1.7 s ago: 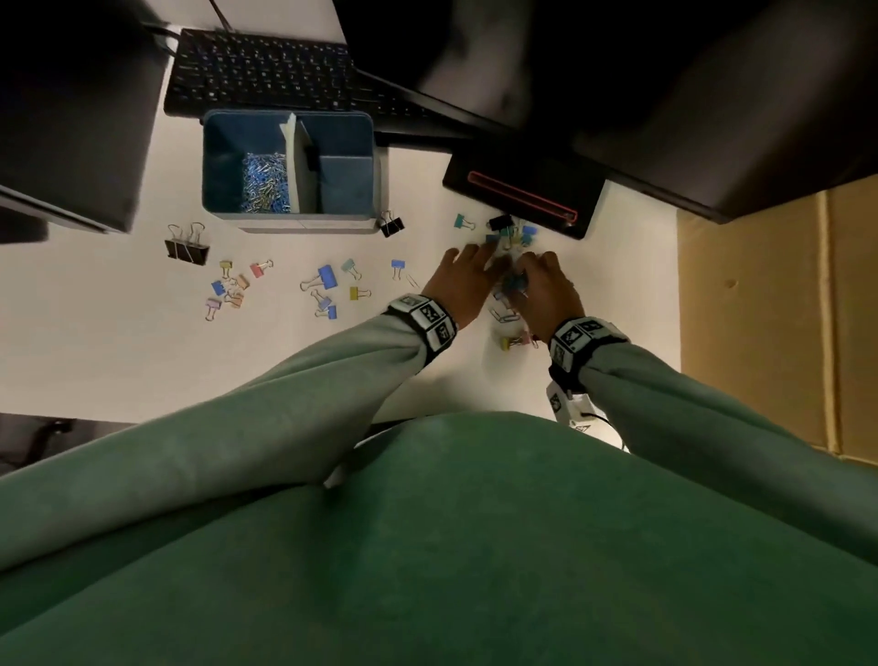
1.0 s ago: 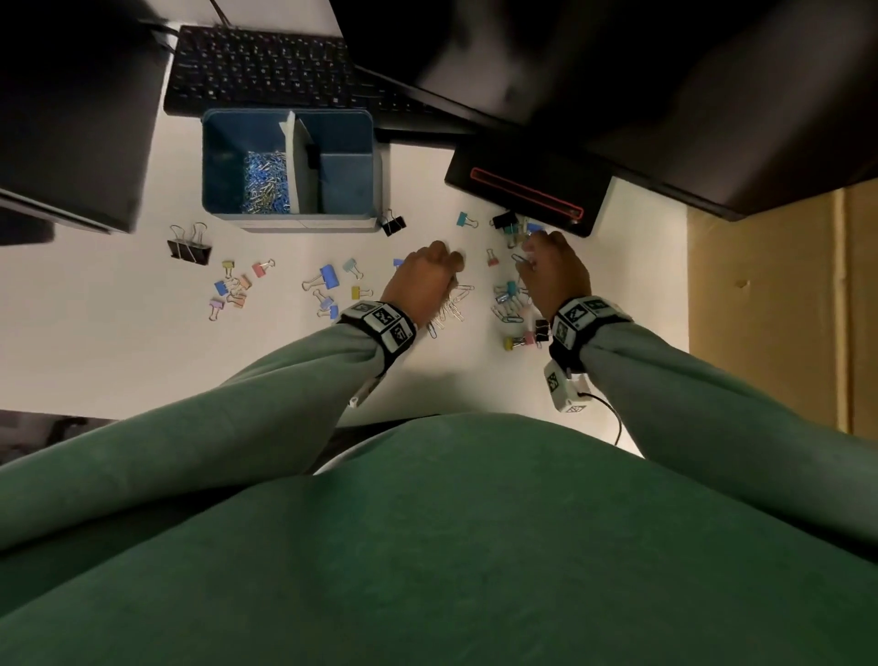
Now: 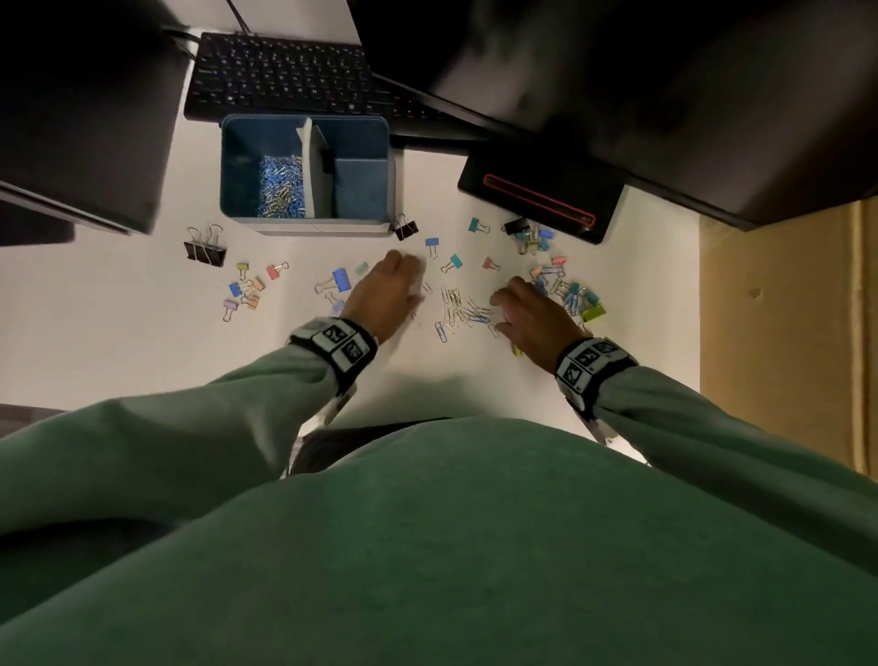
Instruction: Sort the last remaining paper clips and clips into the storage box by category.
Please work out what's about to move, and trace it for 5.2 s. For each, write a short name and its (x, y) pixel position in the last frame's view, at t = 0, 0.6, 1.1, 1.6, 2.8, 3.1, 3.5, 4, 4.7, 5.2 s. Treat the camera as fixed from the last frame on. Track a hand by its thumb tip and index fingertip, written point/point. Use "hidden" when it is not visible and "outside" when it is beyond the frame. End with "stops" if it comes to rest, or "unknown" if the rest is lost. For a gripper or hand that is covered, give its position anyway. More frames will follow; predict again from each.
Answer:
bunch of silver paper clips: (462, 312) (449, 315) (440, 319) (449, 318) (444, 316) (444, 316) (451, 311) (445, 327) (420, 289) (272, 172)
left hand: (417, 293)/(417, 268) (388, 311)/(399, 281) (432, 339)/(427, 309) (423, 322)/(417, 325) (376, 335)/(371, 329) (406, 327)/(412, 318) (448, 332)/(439, 290) (432, 336)/(434, 320) (385, 301)/(385, 307) (251, 192)/(252, 180)
right hand: (500, 324)/(496, 304) (464, 333)/(454, 294) (448, 331)/(447, 310) (467, 321)/(467, 318) (394, 240)/(394, 232) (472, 345)/(481, 331) (477, 303)/(466, 283) (456, 335)/(451, 319) (431, 302)/(432, 301) (291, 188)/(292, 181)

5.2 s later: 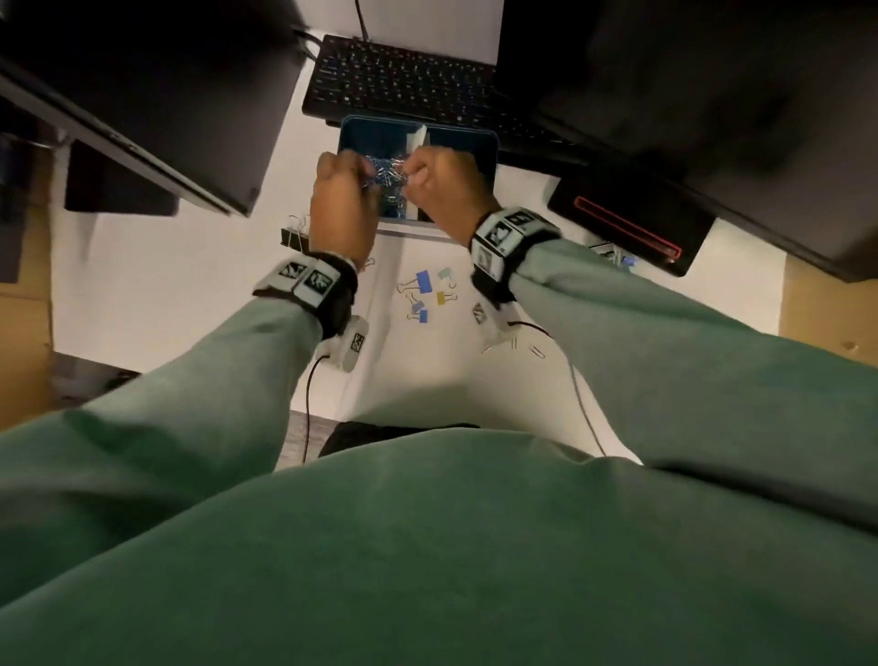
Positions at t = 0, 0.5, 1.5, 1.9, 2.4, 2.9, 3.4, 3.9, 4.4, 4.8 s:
medium black binder clip: (602, 250) (602, 250) (602, 250) (580, 257) (553, 266) (528, 274) (521, 271) (514, 268) stops
lime green binder clip: (671, 344) (671, 344) hidden hidden hidden hidden hidden (628, 352) hidden hidden
bunch of colourful binder clips: (645, 317) (645, 317) (645, 317) (638, 318) (631, 319) (597, 329) (586, 322) (592, 324) (608, 329) (641, 339)
left hand: (366, 190)/(369, 178) (488, 341)/(488, 323) (447, 274)/(451, 275) (370, 173)/(376, 167) (593, 307)/(621, 268) (527, 320)/(537, 289) (538, 306)/(555, 276) (538, 340)/(567, 313) (564, 312)/(579, 300) (522, 304)/(532, 299)
right hand: (406, 190)/(406, 183) (542, 351)/(542, 350) (491, 284)/(488, 290) (419, 181)/(405, 161) (634, 341)/(656, 309) (597, 287)/(606, 257) (600, 303)/(590, 279) (623, 361)/(619, 341) (605, 320)/(610, 309) (631, 333)/(631, 319)

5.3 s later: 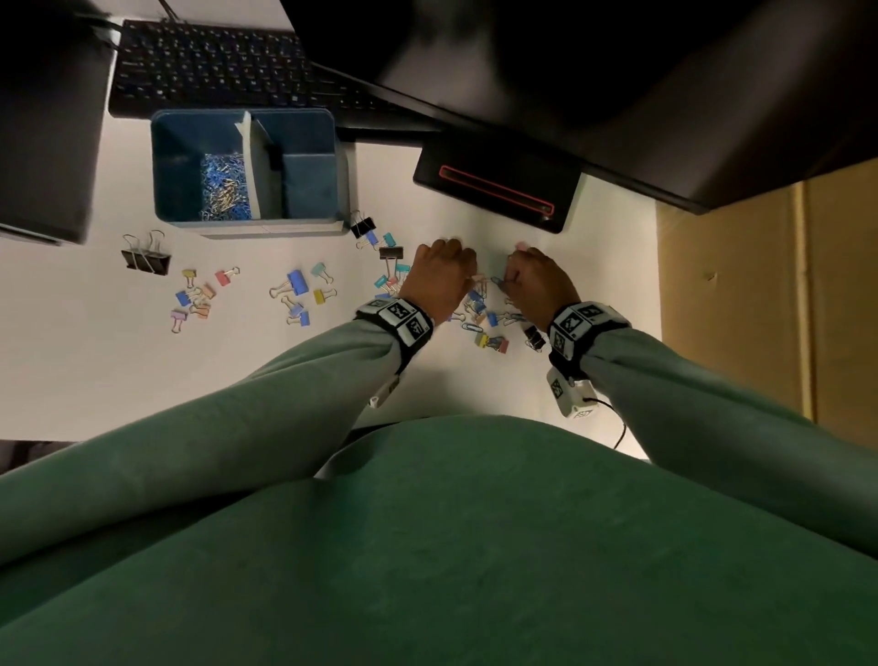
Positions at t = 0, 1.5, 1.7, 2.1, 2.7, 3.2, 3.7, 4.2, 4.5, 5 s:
bunch of colourful binder clips: (480, 312) (480, 312) (480, 312) (480, 312) (480, 312) (480, 312) (480, 312) (480, 312) (416, 279) (396, 281)
left hand: (470, 279)/(465, 269) (437, 245)/(442, 237) (436, 247)/(433, 238) (225, 192)/(224, 186) (360, 285)/(362, 289) (373, 308)/(378, 293) (374, 302)/(374, 299) (388, 320)/(398, 304) (401, 279)/(411, 263) (468, 300)/(470, 279)
right hand: (501, 280)/(510, 285) (496, 273)/(510, 278) (484, 273)/(497, 275) (248, 188)/(245, 175) (443, 276)/(442, 270) (484, 320)/(486, 310) (478, 313)/(478, 312) (477, 292)/(475, 280) (483, 284)/(480, 281) (517, 316)/(521, 308)

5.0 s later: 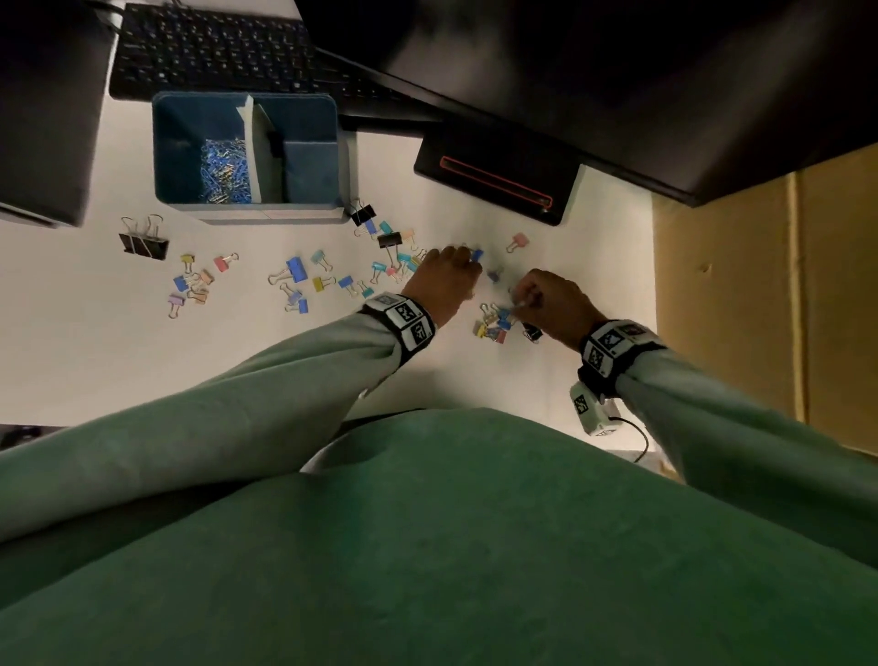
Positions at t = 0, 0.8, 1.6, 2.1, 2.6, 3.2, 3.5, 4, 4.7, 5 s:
medium black binder clip: (532, 331) (532, 331) (532, 331) (532, 331) (532, 331) (532, 331) (532, 331) (532, 331) (441, 316) (436, 316)
lime green binder clip: (550, 293) (550, 293) (550, 293) (550, 293) (550, 293) (542, 296) (538, 297) (531, 299) (447, 296) (436, 291)
bunch of colourful binder clips: (391, 269) (391, 269) (411, 272) (400, 270) (400, 270) (400, 270) (400, 270) (400, 270) (387, 269) (388, 272)
left hand: (467, 290)/(469, 269) (442, 318)/(475, 309) (405, 311)/(403, 303) (382, 318)/(380, 315) (413, 325)/(410, 313) (175, 159)/(182, 156) (279, 205)/(297, 189) (469, 342)/(505, 327) (442, 312)/(446, 286) (424, 303)/(435, 280)
right hand: (515, 306)/(519, 299) (541, 281)/(534, 282) (474, 310)/(480, 313) (430, 320)/(435, 308) (454, 321)/(447, 325) (220, 159)/(203, 153) (380, 195)/(363, 186) (527, 309)/(542, 295) (481, 313)/(481, 297) (485, 295)/(492, 287)

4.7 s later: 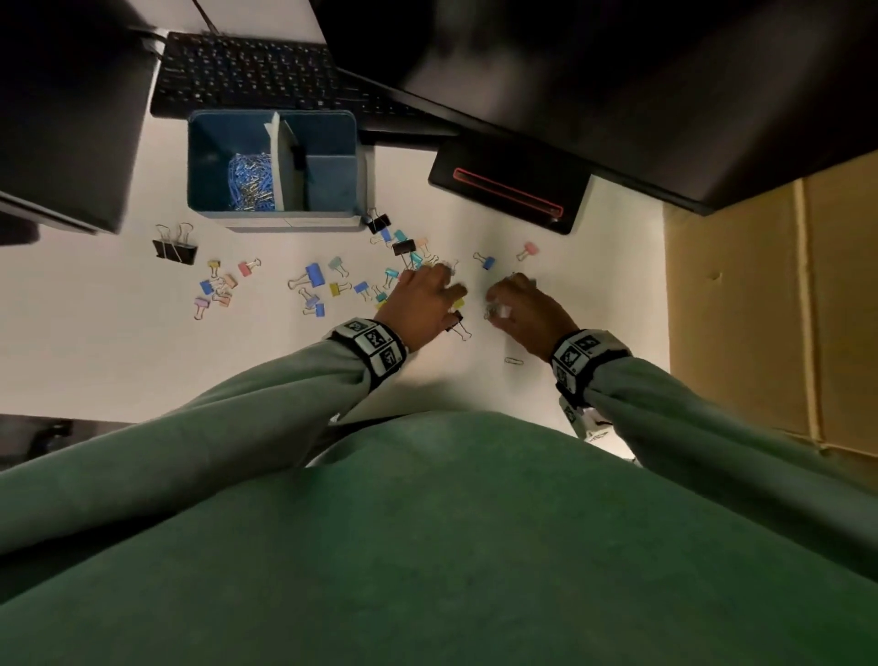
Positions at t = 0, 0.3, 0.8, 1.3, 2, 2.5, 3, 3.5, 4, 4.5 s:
large black binder clip: (174, 250) (174, 250) (174, 250) (174, 250) (191, 258) (201, 263) (298, 289) (322, 167) stops
medium black binder clip: (403, 247) (403, 247) (403, 247) (403, 247) (403, 247) (403, 247) (392, 248) (368, 252) stops
medium black binder clip: (453, 321) (447, 322) (439, 322) (429, 322) (438, 336) stops
large blue binder clip: (314, 275) (314, 275) (314, 275) (314, 275) (314, 275) (314, 275) (314, 275) (314, 275) (314, 275) (346, 276)
lime green binder clip: (458, 301) (447, 296) (430, 288) (430, 288) (430, 288) (430, 288) (391, 256) (351, 224) (308, 189) (351, 209)
bunch of small pastel binder clips: (218, 286) (218, 286) (218, 286) (218, 286) (216, 280) (214, 275) (303, 292) (283, 297) (283, 297) (329, 293)
bunch of colourful binder clips: (401, 275) (402, 278) (405, 284) (405, 284) (405, 284) (405, 284) (382, 287) (349, 294) (349, 294) (364, 287)
left hand: (453, 317)/(458, 292) (436, 308)/(446, 286) (469, 320)/(476, 302) (388, 337)/(428, 309) (188, 180)/(199, 172) (220, 293)/(183, 233) (285, 305)/(293, 279) (314, 190)/(304, 140) (227, 318)/(209, 278) (344, 326)/(342, 262)
right hand: (492, 319)/(492, 303) (495, 301)/(503, 293) (510, 358)/(513, 355) (537, 313)/(540, 313) (265, 175)/(250, 179) (464, 230)/(490, 212) (396, 294)/(418, 250) (415, 281)/(421, 270) (282, 163)/(282, 153) (377, 313)/(379, 237)

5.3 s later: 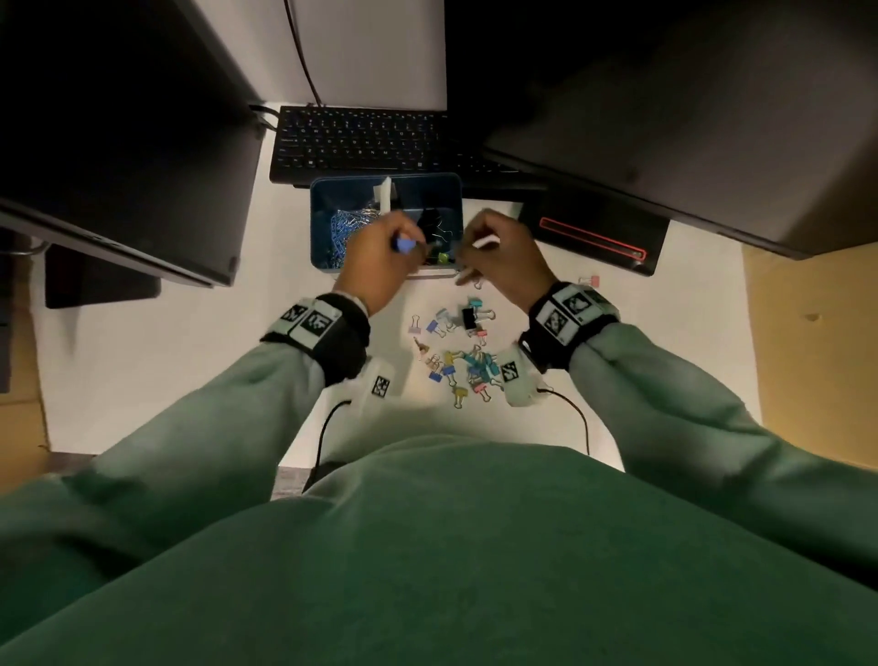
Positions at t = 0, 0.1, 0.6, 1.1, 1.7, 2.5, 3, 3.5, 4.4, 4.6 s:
medium black binder clip: (469, 317) (469, 317) (470, 328) (471, 337) hidden hidden hidden hidden hidden hidden
medium black binder clip: (531, 376) (531, 376) (531, 376) (531, 376) (531, 376) (531, 376) (512, 382) hidden hidden hidden
large blue binder clip: (405, 244) (402, 222) (413, 254) (413, 254) (413, 254) hidden hidden hidden hidden hidden
bunch of colourful binder clips: (464, 365) (464, 365) (464, 365) (498, 368) (493, 358) (485, 370) (491, 359) (484, 352) (493, 356) (493, 356)
left hand: (421, 254)/(421, 251) (415, 231)/(415, 226) (511, 330)/(519, 272) (483, 403)/(488, 334) (466, 358)/(472, 353) (455, 367)/(431, 300) (454, 382)/(452, 346) (450, 356)/(453, 350) (438, 281)/(451, 269) (488, 315)/(492, 272)
right hand: (458, 254)/(467, 252) (439, 237)/(445, 236) (568, 314)/(575, 281) (540, 406)/(550, 336) (515, 358)/(513, 352) (500, 365)/(494, 318) (511, 395)/(507, 368) (488, 365)/(489, 335) (494, 252)/(486, 234) (553, 330)/(560, 308)

